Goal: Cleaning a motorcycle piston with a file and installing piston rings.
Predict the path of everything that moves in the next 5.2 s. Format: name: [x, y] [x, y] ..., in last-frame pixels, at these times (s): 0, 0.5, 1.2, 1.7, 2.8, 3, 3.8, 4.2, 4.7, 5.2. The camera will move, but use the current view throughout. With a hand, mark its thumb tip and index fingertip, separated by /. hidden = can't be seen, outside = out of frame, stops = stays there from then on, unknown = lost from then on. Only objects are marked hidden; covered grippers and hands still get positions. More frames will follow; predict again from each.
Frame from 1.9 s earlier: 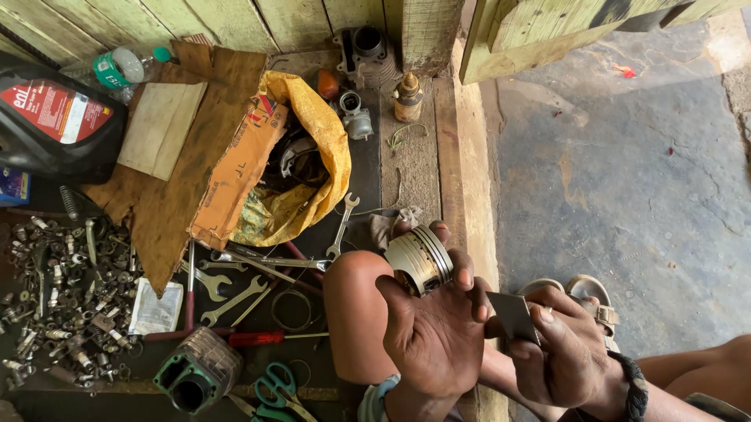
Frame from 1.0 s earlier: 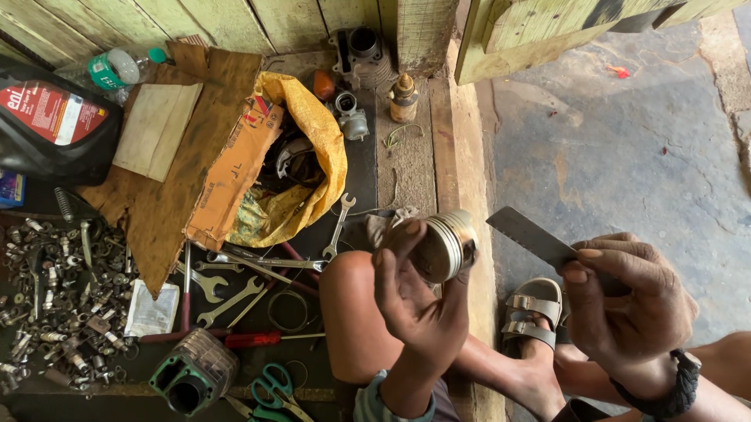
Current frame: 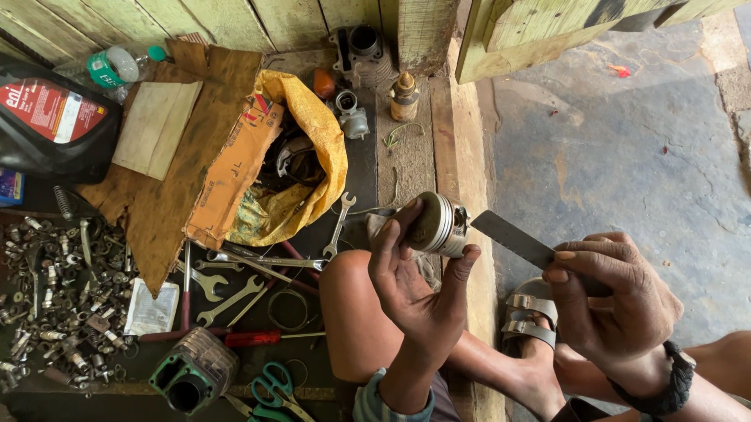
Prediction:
metal piston: [438, 225] [437, 224] [416, 245] [421, 236] [413, 242] [416, 245] [455, 256] [442, 268] [458, 270] [455, 270]
flat metal file blade: [526, 246] [525, 247] [518, 226] [515, 247] [464, 307] [483, 297] [562, 255] [532, 273] [538, 265] [522, 246]
left hand: [473, 251]/[393, 223] [473, 250]/[394, 221] [384, 247]/[394, 208] [421, 244]/[407, 206] [355, 237]/[430, 225] [359, 238]/[426, 220] [412, 240]/[446, 216] [419, 237]/[438, 236] [433, 235]/[438, 222] [427, 247]/[430, 231]
right hand: [556, 255]/[570, 251] [554, 255]/[566, 254] [561, 252]/[553, 232] [539, 274]/[516, 253] [475, 316]/[469, 301] [522, 285]/[531, 285] [519, 271]/[533, 238] [495, 282]/[489, 266] [496, 275]/[491, 286] [481, 272]/[476, 277]

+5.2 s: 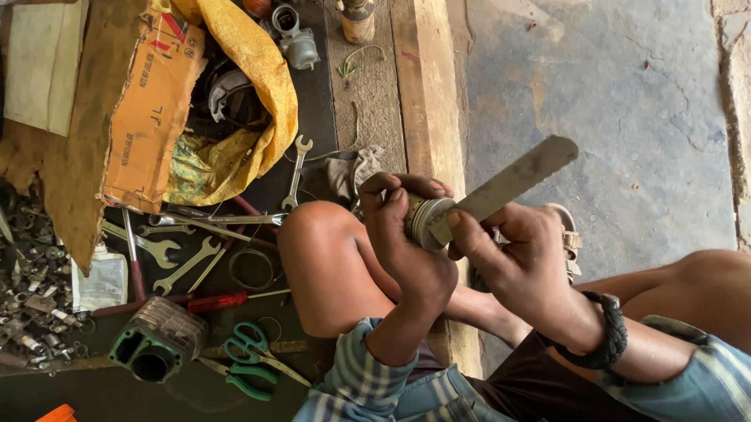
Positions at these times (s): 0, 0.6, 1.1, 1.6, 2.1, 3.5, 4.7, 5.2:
metal piston: [429, 222] [428, 221] [428, 220] [423, 222] [427, 220] [431, 209] [437, 209] [451, 218]
flat metal file blade: [505, 188] [515, 202] [514, 185] [518, 200] [513, 201] [606, 117] [523, 222] [542, 218]
left hand: [396, 196]/[398, 178] [396, 197]/[392, 177] [397, 195]/[392, 172] [391, 197]/[387, 176] [393, 197]/[388, 176] [395, 177]/[402, 168] [397, 172]/[419, 168] [411, 164]/[452, 170]
right hand: [459, 221]/[453, 225] [453, 227]/[458, 234] [463, 211]/[458, 223] [456, 219]/[459, 237] [461, 219]/[456, 227] [543, 140]/[521, 122] [466, 205]/[478, 180] [471, 209]/[488, 192]

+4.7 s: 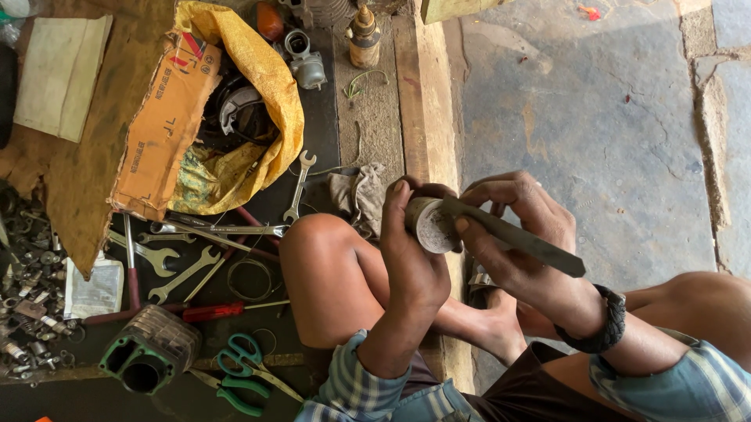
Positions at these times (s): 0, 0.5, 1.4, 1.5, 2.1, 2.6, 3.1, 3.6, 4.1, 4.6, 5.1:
metal piston: [433, 224] [447, 232] [445, 241] [447, 245] [447, 237] [458, 242] [455, 247] [460, 254] [458, 233] [458, 236] [451, 237]
flat metal file blade: [514, 237] [532, 233] [529, 241] [528, 242] [536, 241] [545, 248] [547, 251] [538, 230] [553, 223] [539, 235] [542, 237]
left hand: [397, 189]/[417, 185] [410, 181]/[448, 188] [407, 185]/[445, 178] [411, 186]/[449, 179] [406, 184]/[442, 176] [434, 196]/[457, 182] [439, 201]/[463, 185] [446, 204]/[467, 184] [429, 190]/[444, 176] stops
right hand: [461, 220]/[473, 197] [466, 223]/[482, 208] [465, 234]/[482, 220] [462, 237]/[483, 226] [487, 225]/[498, 210] [478, 233]/[490, 224] [473, 243]/[489, 233] [477, 242]/[493, 233] [496, 202]/[504, 190] [474, 217]/[488, 207] [476, 220]/[495, 215]

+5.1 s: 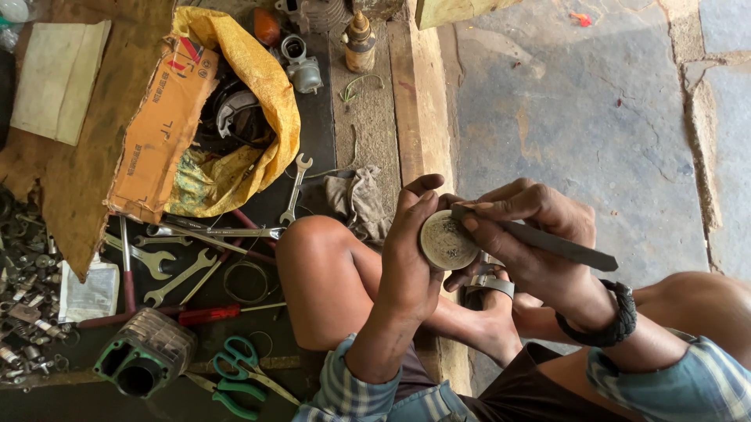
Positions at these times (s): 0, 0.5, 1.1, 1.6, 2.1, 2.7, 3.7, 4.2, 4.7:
metal piston: [447, 239] [458, 246] [455, 254] [463, 263] [464, 265] [468, 268] [386, 208] [381, 181] hidden
flat metal file blade: [536, 238] [540, 221] [527, 283] [540, 294] [541, 296] [506, 172] hidden hidden [364, 151]
grey cloth rag: [354, 203] [354, 203] [354, 203] [354, 203] [354, 203] [354, 203] [393, 171] [414, 153] [412, 191]
left hand: [423, 195]/[442, 179] [432, 203]/[439, 177] [436, 210]/[442, 182] [442, 221]/[447, 186] [446, 224]/[453, 188] [452, 225]/[464, 193] [352, 177]/[370, 162] [358, 162]/[355, 153] [385, 181]/[388, 167]
right hand: [471, 221]/[490, 216] [481, 225]/[490, 212] [501, 296]/[478, 261] [487, 286]/[484, 270] [492, 292]/[486, 274] [477, 156]/[471, 176] [400, 251]/[395, 250] [473, 115]/[453, 84] [403, 234]/[399, 185]

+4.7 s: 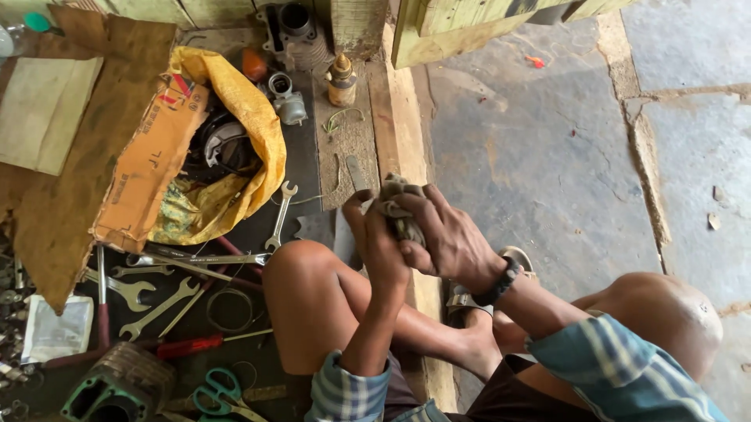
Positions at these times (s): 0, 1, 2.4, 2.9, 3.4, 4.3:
metal piston: hidden hidden hidden [437, 189] [443, 167] hidden
grey cloth rag: [402, 211] [392, 209] [401, 167] [398, 197] [331, 180] [318, 222]
left hand: [376, 204]/[377, 192] [382, 213]/[363, 199] [403, 192]/[409, 172] [378, 181]/[383, 166] [346, 170]/[346, 185] [254, 373]/[241, 379]
right hand: [397, 250]/[390, 206] [412, 245]/[396, 189] [430, 216]/[430, 166] [436, 229]/[430, 172] [440, 194]/[444, 144] [378, 250]/[371, 211]

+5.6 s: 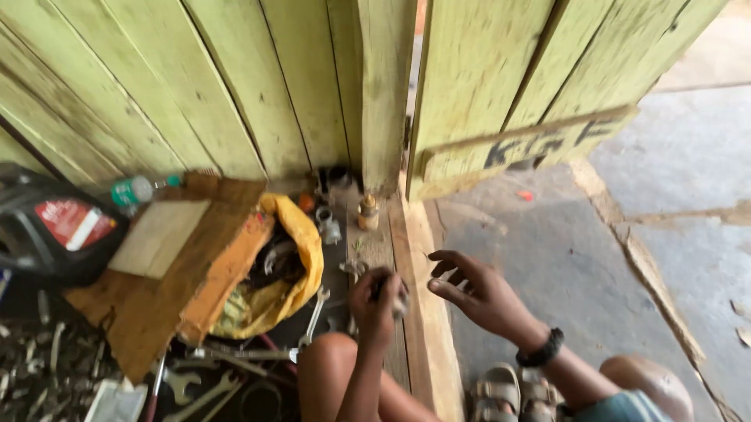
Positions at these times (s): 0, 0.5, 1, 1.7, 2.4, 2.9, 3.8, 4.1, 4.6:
metal piston: [393, 298] [385, 260] [380, 260] [419, 261] [423, 263] [422, 265] [426, 269] [427, 270] [421, 268]
grey cloth rag: [354, 270] [354, 270] [354, 270] [427, 229] [429, 229] [436, 244] [443, 253] [437, 236] [433, 232]
thin piston ring: hidden [384, 218] [384, 218] [419, 218] [432, 227] [439, 246] [443, 257] [433, 237] [428, 231]
left hand: [395, 279]/[396, 279] [371, 227]/[376, 231] [371, 233]/[377, 235] [407, 233]/[411, 232] [414, 233]/[423, 239] [424, 237]/[425, 250] [431, 247]/[427, 255] [417, 238]/[426, 245] [410, 238]/[418, 245]
right hand: [436, 285]/[431, 257] [410, 335]/[390, 311] [376, 306]/[375, 289] [442, 233]/[431, 217] [441, 239]/[449, 220] [449, 258]/[462, 224] [462, 257]/[475, 225] [450, 242]/[456, 228] [434, 248]/[433, 247]

